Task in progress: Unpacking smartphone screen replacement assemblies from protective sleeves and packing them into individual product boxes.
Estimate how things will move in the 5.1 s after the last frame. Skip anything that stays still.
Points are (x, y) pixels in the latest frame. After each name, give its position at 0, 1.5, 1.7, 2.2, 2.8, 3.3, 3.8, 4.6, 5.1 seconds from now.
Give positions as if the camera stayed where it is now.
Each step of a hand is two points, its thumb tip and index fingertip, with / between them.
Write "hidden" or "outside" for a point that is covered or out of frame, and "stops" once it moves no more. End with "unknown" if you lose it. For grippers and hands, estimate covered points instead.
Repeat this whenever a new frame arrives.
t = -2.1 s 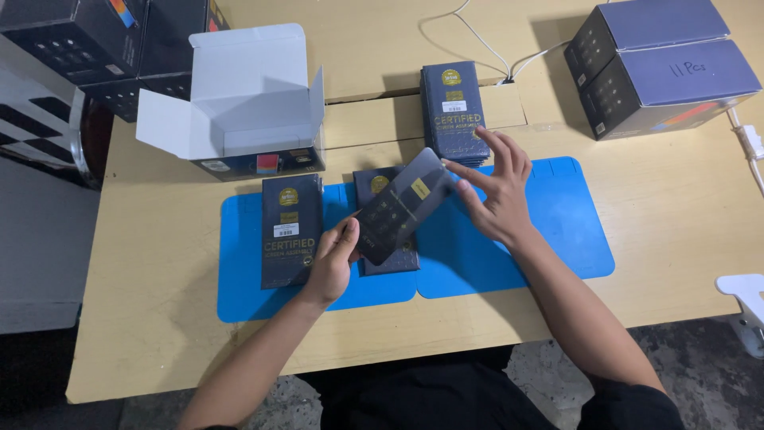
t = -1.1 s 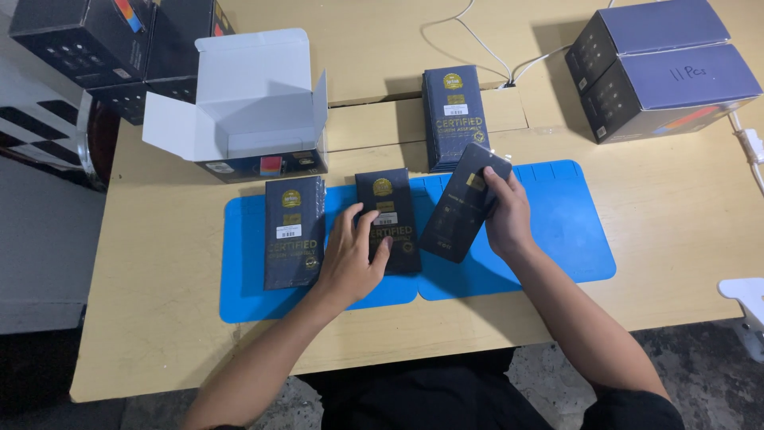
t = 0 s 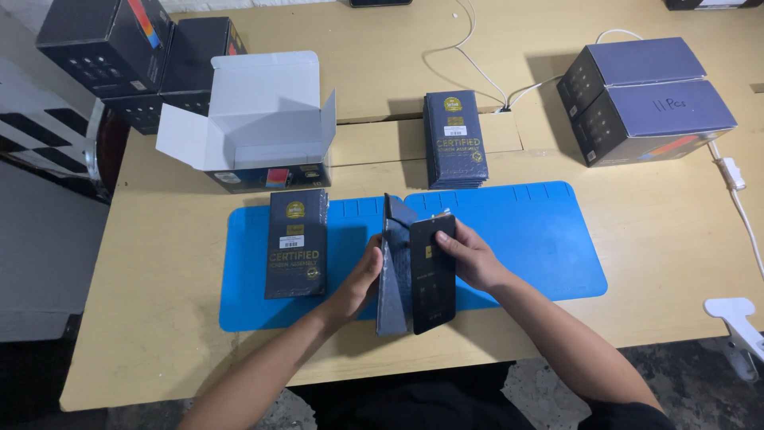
black smartphone screen assembly: (433, 272) (432, 288) (431, 292) (428, 306) (436, 253) (426, 250) hidden hidden hidden
navy bubble sleeve with gold print: (395, 265) (393, 275) (392, 284) (387, 297) (387, 331) (390, 336) (392, 325) (400, 289) (409, 288)
left hand: (378, 243)/(403, 225) (377, 237)/(362, 218) (378, 246)/(388, 227) (364, 219)/(381, 214) (380, 238)/(414, 241) (364, 238)/(409, 257) (351, 229)/(400, 239) (390, 246)/(382, 216) (391, 253)/(395, 247)
right hand: (440, 233)/(426, 231) (420, 249)/(415, 262) (414, 255)/(408, 269) (406, 275)/(401, 286) (452, 222)/(443, 220) (457, 231)/(472, 197) (400, 288)/(392, 253) (419, 251)/(422, 206) (429, 240)/(416, 237)

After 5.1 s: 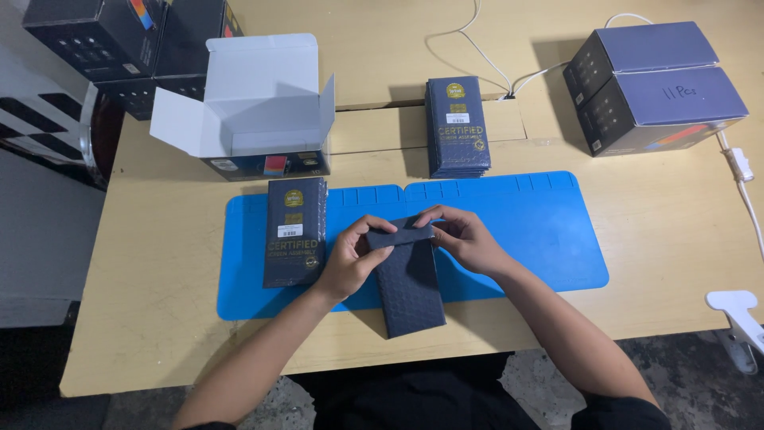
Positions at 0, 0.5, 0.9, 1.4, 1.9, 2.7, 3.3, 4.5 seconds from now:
navy bubble sleeve with gold print: (407, 278) (407, 284) (405, 262) (412, 229) (395, 219) (377, 222) (290, 224) (292, 228)
left hand: (390, 243)/(393, 236) (390, 242)/(400, 227) (385, 234)/(368, 195) (411, 270)/(413, 225) (376, 233)/(390, 206) (406, 257)/(356, 182) (321, 238)/(270, 202) (408, 271)/(394, 242)
right hand: (428, 230)/(415, 226) (423, 234)/(412, 228) (432, 224)/(426, 198) (443, 214)/(442, 194) (423, 225)/(414, 189) (414, 253)/(397, 216) (432, 232)/(415, 216) (483, 162)/(500, 147)

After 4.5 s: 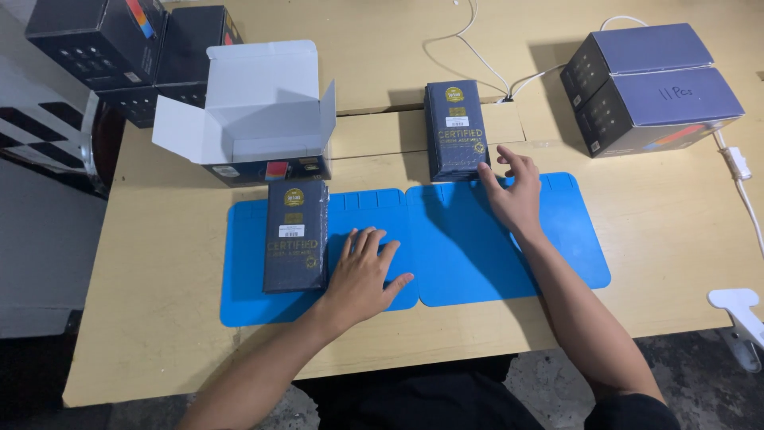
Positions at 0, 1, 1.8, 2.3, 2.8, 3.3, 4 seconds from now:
navy bubble sleeve with gold print: (457, 125) (379, 215) (371, 278) (395, 285) (401, 284) (406, 279) (408, 265)
left hand: (410, 275)/(395, 246) (381, 248)/(334, 193) (384, 319)/(377, 221) (424, 299)/(409, 224) (429, 307)/(401, 238) (427, 305)/(409, 238) (435, 288)/(408, 232)
right hand: (483, 166)/(498, 150) (442, 223)/(434, 213) (440, 261)/(411, 245) (433, 231)/(407, 227) (431, 235)/(403, 248) (424, 238)/(419, 259) (429, 227)/(428, 237)

